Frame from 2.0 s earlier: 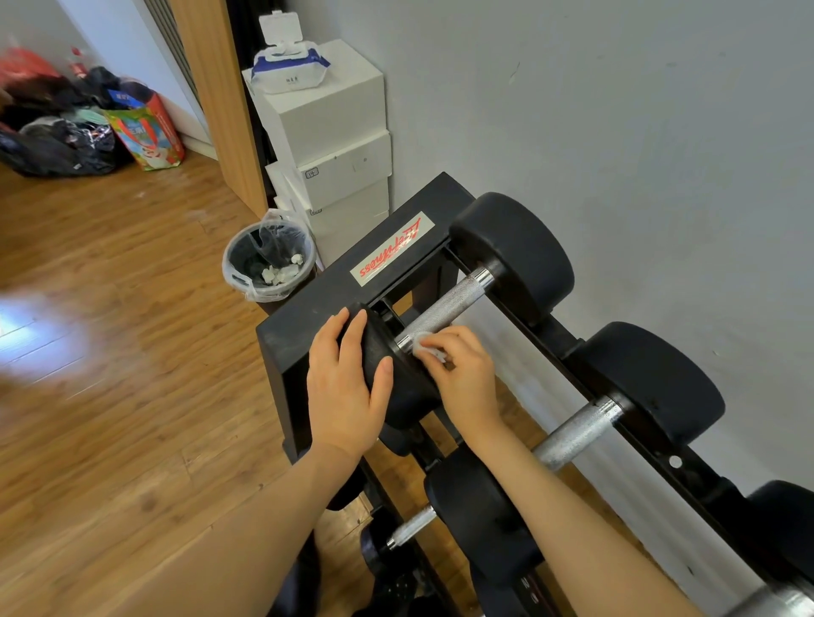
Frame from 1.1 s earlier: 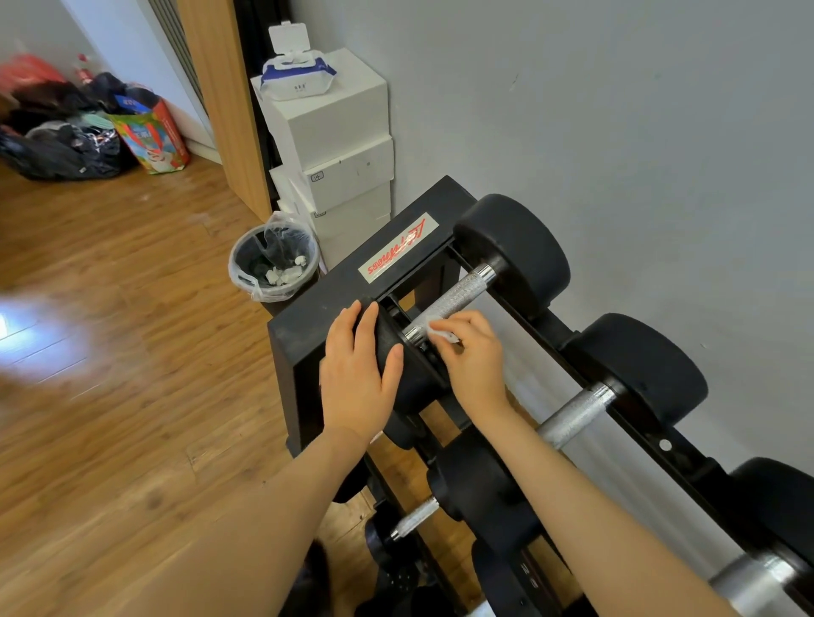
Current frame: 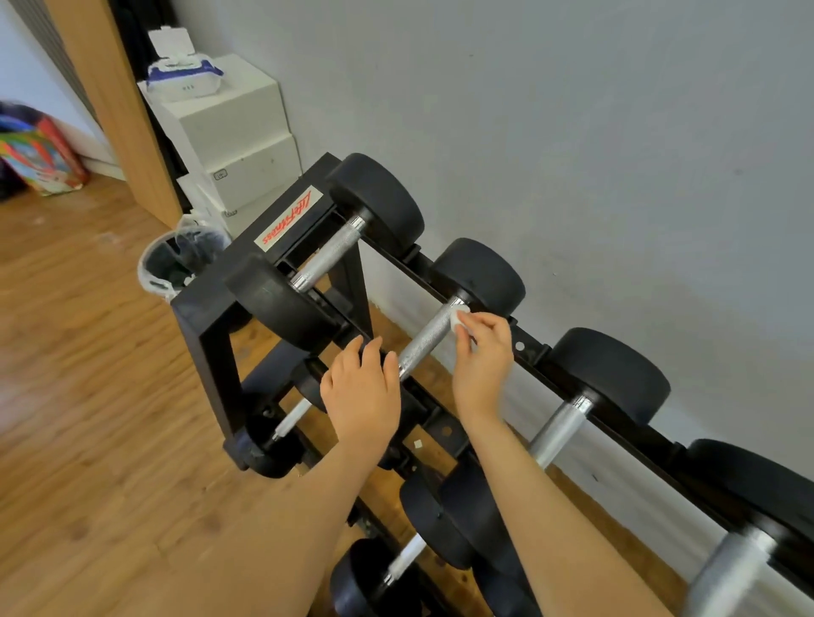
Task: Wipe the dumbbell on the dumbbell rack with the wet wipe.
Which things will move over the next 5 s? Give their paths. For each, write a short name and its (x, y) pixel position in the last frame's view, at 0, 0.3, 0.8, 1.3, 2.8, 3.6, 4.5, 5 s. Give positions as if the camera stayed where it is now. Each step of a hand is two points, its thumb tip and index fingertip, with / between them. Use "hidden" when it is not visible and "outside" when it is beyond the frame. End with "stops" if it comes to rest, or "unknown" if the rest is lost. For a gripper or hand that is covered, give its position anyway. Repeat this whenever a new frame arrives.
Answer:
small white wet wipe: (458, 317) (452, 311) (453, 320) (454, 316) hidden (432, 327) (435, 317) (420, 331)
left hand: (386, 354)/(373, 337) (388, 352)/(377, 342) (384, 355)/(380, 347) (385, 357)/(380, 350) (381, 383)/(371, 351) stops
right hand: (460, 326)/(461, 314) (451, 322)/(455, 308) (453, 326)/(458, 312) (448, 325)/(452, 309) (441, 341)/(449, 307) (433, 338)/(433, 314) (431, 345)/(427, 316) (431, 349)/(422, 325)

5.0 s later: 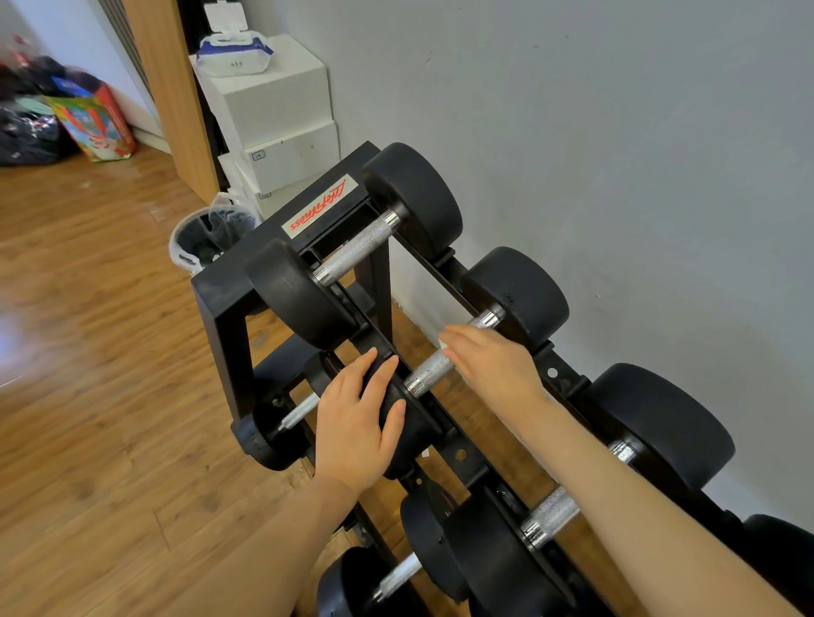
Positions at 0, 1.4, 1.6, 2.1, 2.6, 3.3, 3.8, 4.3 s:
small white wet wipe: (444, 342) (452, 339) (449, 344) (443, 350) (462, 346) (459, 347) (478, 344) (470, 354)
right hand: (454, 364)/(447, 336) (451, 364)/(454, 334) (451, 368)/(454, 336) (444, 381)/(445, 344) (460, 359)/(461, 337) (459, 366)/(453, 347) (475, 351)/(480, 330) (464, 358)/(469, 340)

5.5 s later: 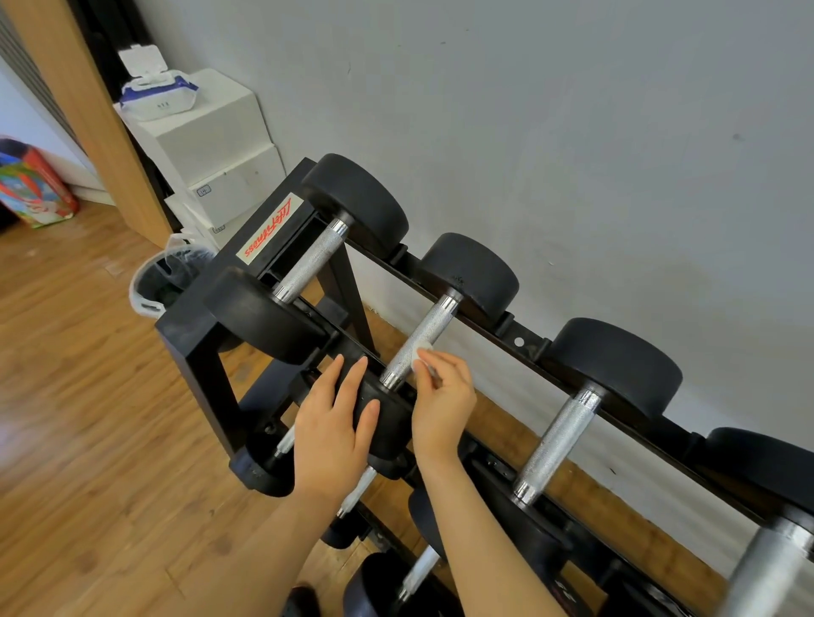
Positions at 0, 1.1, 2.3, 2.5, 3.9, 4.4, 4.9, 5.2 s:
small white wet wipe: (424, 356) (424, 354) (411, 356) (394, 372) (390, 370) hidden hidden hidden
left hand: (372, 398)/(359, 360) (371, 398)/(359, 361) (371, 400)/(349, 360) (367, 407)/(341, 364) stops
right hand: (417, 363)/(421, 345) (422, 358)/(426, 347) (408, 369)/(408, 354) (395, 383)/(390, 368) (399, 379)/(384, 358) (387, 375)/(371, 364) (403, 393)/(383, 364) (410, 370)/(393, 348)

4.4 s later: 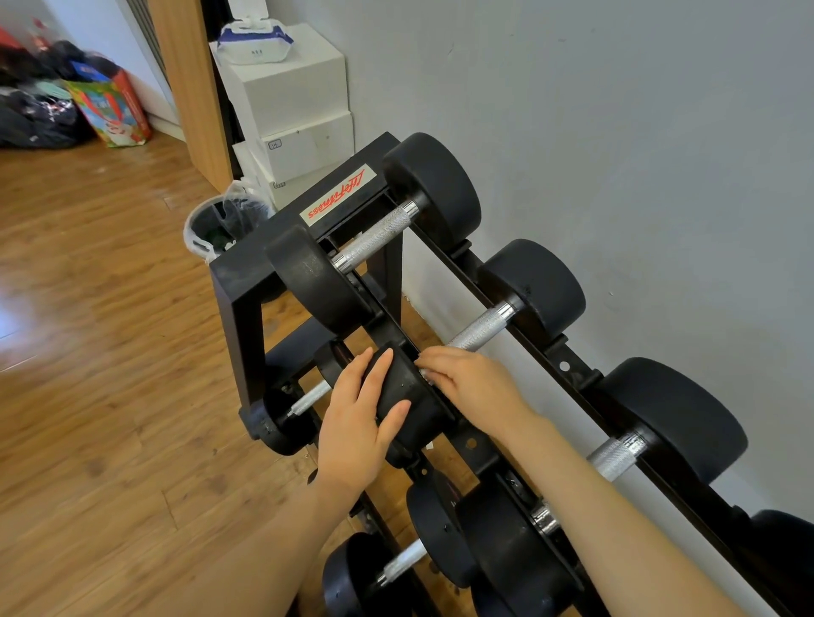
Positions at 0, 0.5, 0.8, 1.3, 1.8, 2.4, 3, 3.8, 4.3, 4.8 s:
small white wet wipe: hidden hidden hidden hidden hidden (450, 351) (447, 373) (584, 466) (627, 484) (622, 476)
left hand: (404, 395)/(384, 349) (403, 396)/(384, 348) (402, 397)/(383, 347) (402, 396)/(383, 348) (403, 395)/(385, 347) (403, 397)/(385, 347) (403, 395)/(382, 345) (488, 462)/(476, 410) (555, 512)/(526, 453) (557, 521)/(526, 461)
right hand: (429, 367)/(413, 353) (437, 389)/(424, 355) (450, 368)/(438, 342) (436, 392)/(427, 356) (439, 380)/(430, 351) (453, 370)/(448, 352) (446, 387)/(444, 367) (580, 486)/(581, 466) (637, 483)/(641, 464) (623, 481)/(635, 461)

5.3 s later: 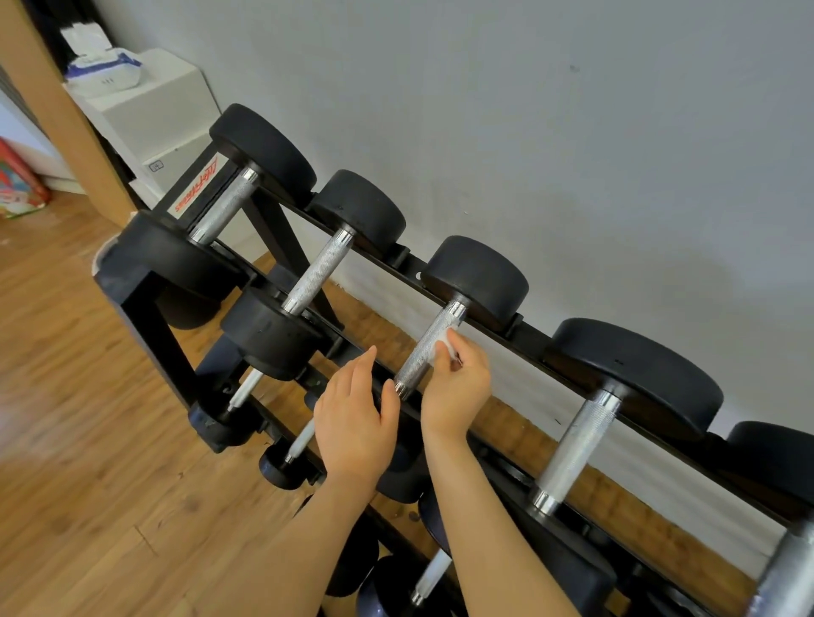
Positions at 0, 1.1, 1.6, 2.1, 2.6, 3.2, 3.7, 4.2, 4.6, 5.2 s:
small white wet wipe: (446, 345) (438, 328) (439, 329) (432, 337) (436, 324) (426, 338) (425, 336) (428, 343) (442, 330) (438, 334)
left hand: (387, 379)/(371, 351) (387, 379)/(374, 357) (388, 381)/(375, 358) (387, 381)/(374, 361) (381, 400)/(369, 369) stops
right hand: (443, 343)/(451, 327) (439, 353)/(448, 317) (418, 352)/(422, 325) (440, 361)/(436, 327) (443, 356)/(441, 318) (430, 341)/(423, 322) (430, 352)/(426, 328) (421, 369)/(414, 345) (435, 355)/(431, 329) (437, 352)/(438, 330)

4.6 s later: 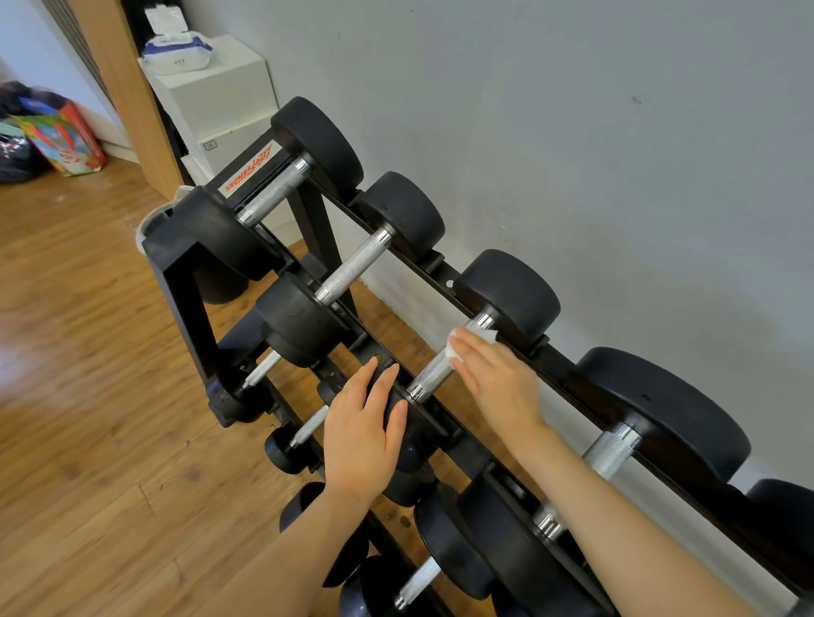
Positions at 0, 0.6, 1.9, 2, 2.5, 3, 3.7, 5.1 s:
small white wet wipe: (467, 340) (463, 343) (463, 364) (463, 367) (471, 358) (459, 363) (458, 359) (430, 359)
right hand: (457, 363)/(456, 337) (460, 360)/(464, 339) (457, 368)/(460, 348) (459, 367)/(463, 349) (468, 363)/(475, 349) (453, 367)/(455, 348) (459, 368)/(454, 350) (440, 382)/(428, 359)

